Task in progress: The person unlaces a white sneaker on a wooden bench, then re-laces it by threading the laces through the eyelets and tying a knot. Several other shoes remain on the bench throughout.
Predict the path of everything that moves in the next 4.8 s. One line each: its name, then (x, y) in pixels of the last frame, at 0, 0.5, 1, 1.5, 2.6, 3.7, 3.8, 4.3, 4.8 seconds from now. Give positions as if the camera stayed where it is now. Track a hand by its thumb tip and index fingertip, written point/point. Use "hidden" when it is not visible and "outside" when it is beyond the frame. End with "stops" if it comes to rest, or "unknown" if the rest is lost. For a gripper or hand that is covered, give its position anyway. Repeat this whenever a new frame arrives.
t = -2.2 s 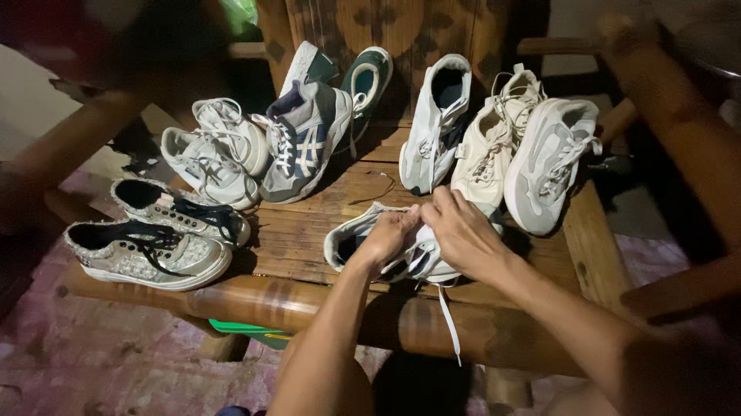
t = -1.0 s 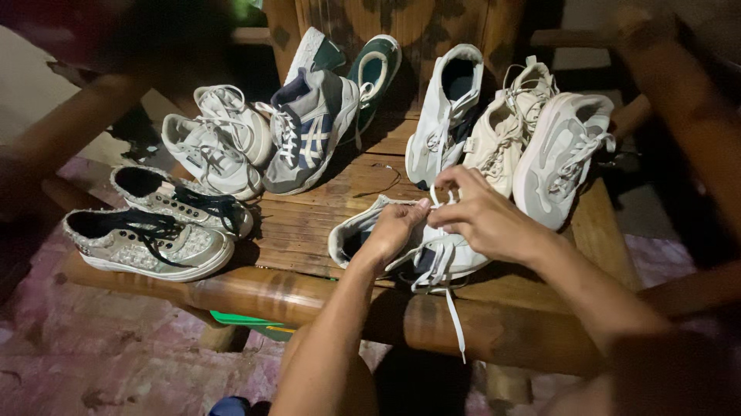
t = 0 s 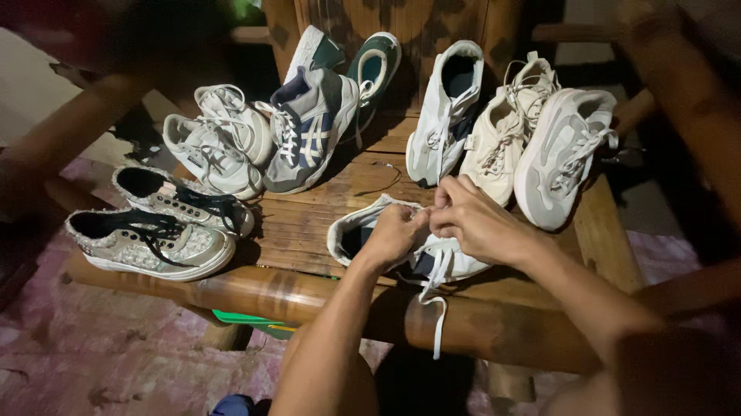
white and grey sneaker with navy logo: (419, 244) (422, 240) (413, 243) (428, 248) (426, 230) (412, 210) (413, 209) (406, 203) (376, 189)
white shoelace: (440, 268) (441, 244) (426, 257) (455, 232) (458, 216) (435, 211) (436, 211) (430, 228) (406, 216)
left hand: (428, 212)/(418, 231) (429, 219)/(420, 236) (422, 213)/(415, 236) (440, 224)/(431, 244) (441, 242)/(433, 225) (418, 188)/(427, 199) (426, 194)/(429, 196) (417, 187)/(417, 189) (379, 172)/(384, 188)
right hand: (443, 235)/(440, 237) (539, 161)/(527, 153) (442, 216)/(433, 229) (501, 178)/(493, 183) (512, 171)/(508, 152) (431, 209)/(441, 200) (436, 200)/(439, 196) (427, 200)/(431, 201) (411, 216)/(399, 193)

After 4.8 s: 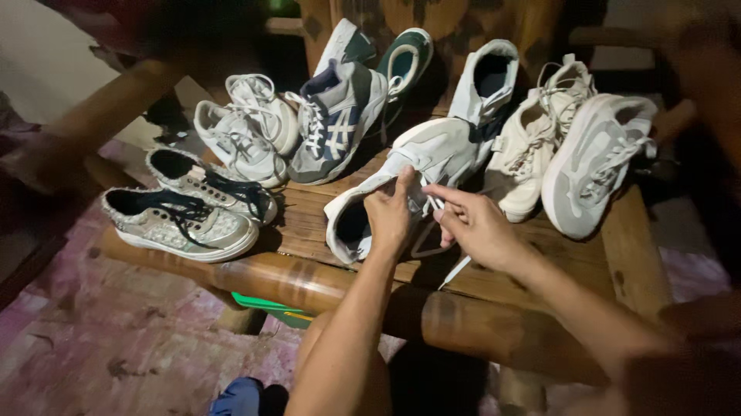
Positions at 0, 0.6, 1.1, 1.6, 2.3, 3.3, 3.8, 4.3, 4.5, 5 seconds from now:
white and grey sneaker with navy logo: (403, 185) (374, 180) (366, 178) (348, 177) (428, 205) (379, 175) (408, 190) (350, 164) (330, 164) (385, 181)
white shoelace: (432, 214) (416, 214) (407, 218) (417, 237) (457, 222) (450, 262) (453, 243) (467, 166) (501, 147) (464, 204)
left hand: (408, 169)/(410, 185) (374, 160)/(378, 204) (363, 154)/(371, 182) (336, 155)/(345, 195) (444, 191)/(445, 204) (361, 163)/(375, 178) (421, 181)/(414, 180) (345, 159)/(344, 165) (319, 155)/(310, 153) (399, 172)/(390, 170)
right hand: (437, 215)/(425, 191) (429, 248)/(414, 236) (448, 253)/(410, 254) (455, 299)/(446, 325) (452, 214)/(458, 207) (459, 243)/(457, 238) (456, 197)/(454, 204) (513, 173)/(508, 183) (606, 154)/(596, 161) (479, 182)/(487, 179)

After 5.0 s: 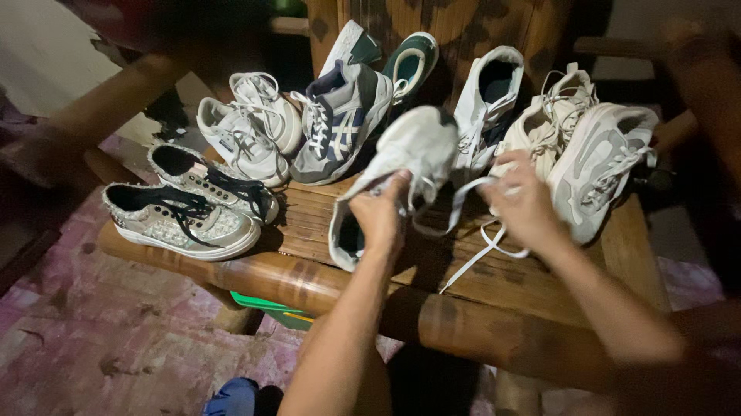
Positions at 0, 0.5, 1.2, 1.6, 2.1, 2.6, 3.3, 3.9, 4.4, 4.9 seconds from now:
white and grey sneaker with navy logo: (391, 183) (372, 176) (400, 185) (418, 192) (416, 191) (419, 191) (415, 191) (417, 185) (370, 187) (262, 210)
white shoelace: (469, 208) (483, 214) (471, 231) (463, 235) (476, 241) (479, 247) (459, 252) (473, 257) (477, 278) (471, 281)
left hand: (406, 174)/(397, 172) (385, 164)/(379, 172) (416, 183)/(406, 189) (442, 192)/(433, 187) (442, 195)/(433, 185) (443, 195)/(434, 191) (436, 190)/(429, 193) (439, 194)/(437, 188) (404, 189)/(392, 176) (297, 207)/(294, 196)
right hand: (485, 187)/(492, 183) (510, 184)/(502, 184) (457, 196)/(460, 187) (457, 199)/(463, 202) (458, 206)/(458, 212) (458, 206)/(457, 211) (458, 203)/(452, 199) (472, 237)/(472, 247) (465, 244)/(469, 245) (459, 249)/(459, 248)

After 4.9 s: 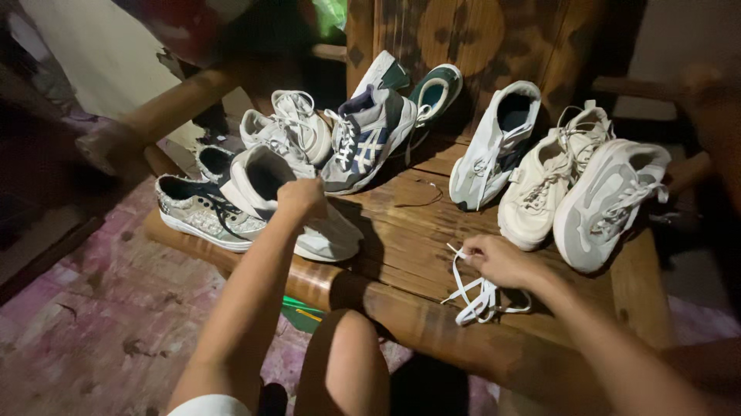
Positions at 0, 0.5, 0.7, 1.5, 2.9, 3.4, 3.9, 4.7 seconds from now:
white shoelace: (477, 295) (478, 277) (485, 250) (454, 220) (280, 159) (291, 178) stops
white and grey sneaker with navy logo: (493, 144) (493, 144) (493, 144) (493, 144) (493, 144) (493, 144) (502, 134) (448, 143)
left hand: (321, 210)/(318, 200) (382, 189)/(368, 181) (500, 259)/(491, 211) (419, 195)/(413, 199) (252, 152)/(264, 132) (458, 173)/(461, 158) (503, 151)/(503, 127) (449, 169)/(451, 149)
right hand: (467, 261)/(467, 261) (470, 223)/(467, 228) (499, 202)/(496, 204) (515, 223)/(516, 217) (492, 267)/(492, 256) (488, 284)/(483, 253) (490, 293)/(508, 275) (485, 289)/(480, 251)

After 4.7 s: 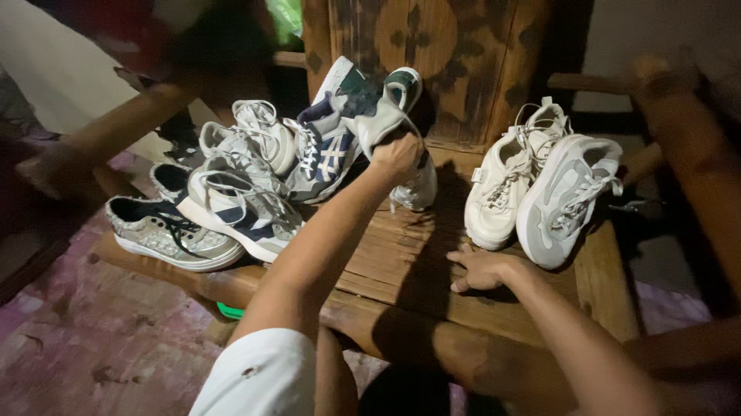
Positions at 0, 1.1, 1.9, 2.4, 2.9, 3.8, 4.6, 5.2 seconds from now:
white and grey sneaker with navy logo: (396, 150) (414, 196) (401, 192) (417, 200) (386, 184) (398, 191) (425, 205) (429, 218)
white shoelace: hidden (415, 212) (395, 219) (414, 230) (396, 236) (403, 233) (404, 224) (427, 228)
left hand: (413, 172)/(414, 152) (371, 189)/(402, 185) (353, 185)/(395, 181) (371, 189)/(412, 190) (335, 178)/(374, 171) (376, 197)/(397, 196) (348, 190)/(420, 195) (362, 197)/(421, 202)
right hand: (456, 291)/(450, 253) (489, 202)/(485, 186) (403, 266)/(402, 264) (419, 233)/(421, 232) (468, 318)/(471, 322) (440, 245)/(410, 198) (416, 244)/(416, 233) (468, 201)/(468, 183)

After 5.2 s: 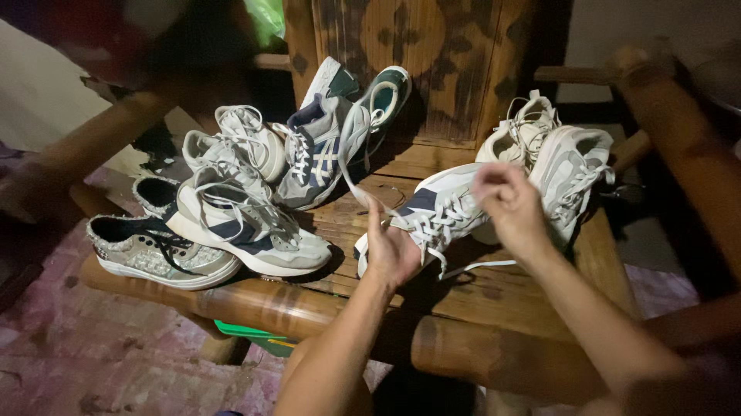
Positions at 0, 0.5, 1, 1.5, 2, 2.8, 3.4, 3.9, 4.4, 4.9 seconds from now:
white and grey sneaker with navy logo: (434, 215) (439, 208) (437, 209) (425, 210) (399, 196) (413, 205) (407, 195) (439, 212) (460, 237) (455, 246)
white shoelace: (434, 225) (445, 215) (443, 217) (429, 224) (398, 229) (413, 227) (414, 232) (436, 243) (437, 257) (439, 258)
left hand: (364, 197)/(422, 199) (366, 197)/(431, 202) (377, 198)/(427, 199) (379, 194)/(418, 199) (342, 185)/(398, 176) (371, 197)/(415, 199) (342, 186)/(400, 174) (402, 204)/(449, 212) (395, 195)/(458, 224) (394, 194)/(457, 226)
right hand: (474, 195)/(474, 177) (412, 254)/(418, 256) (419, 243)/(420, 236) (418, 245)/(414, 242) (429, 281)/(414, 287) (417, 283)/(415, 289) (436, 238)/(433, 238) (446, 221)/(445, 222) (446, 243)/(438, 241) (460, 235)/(444, 238)

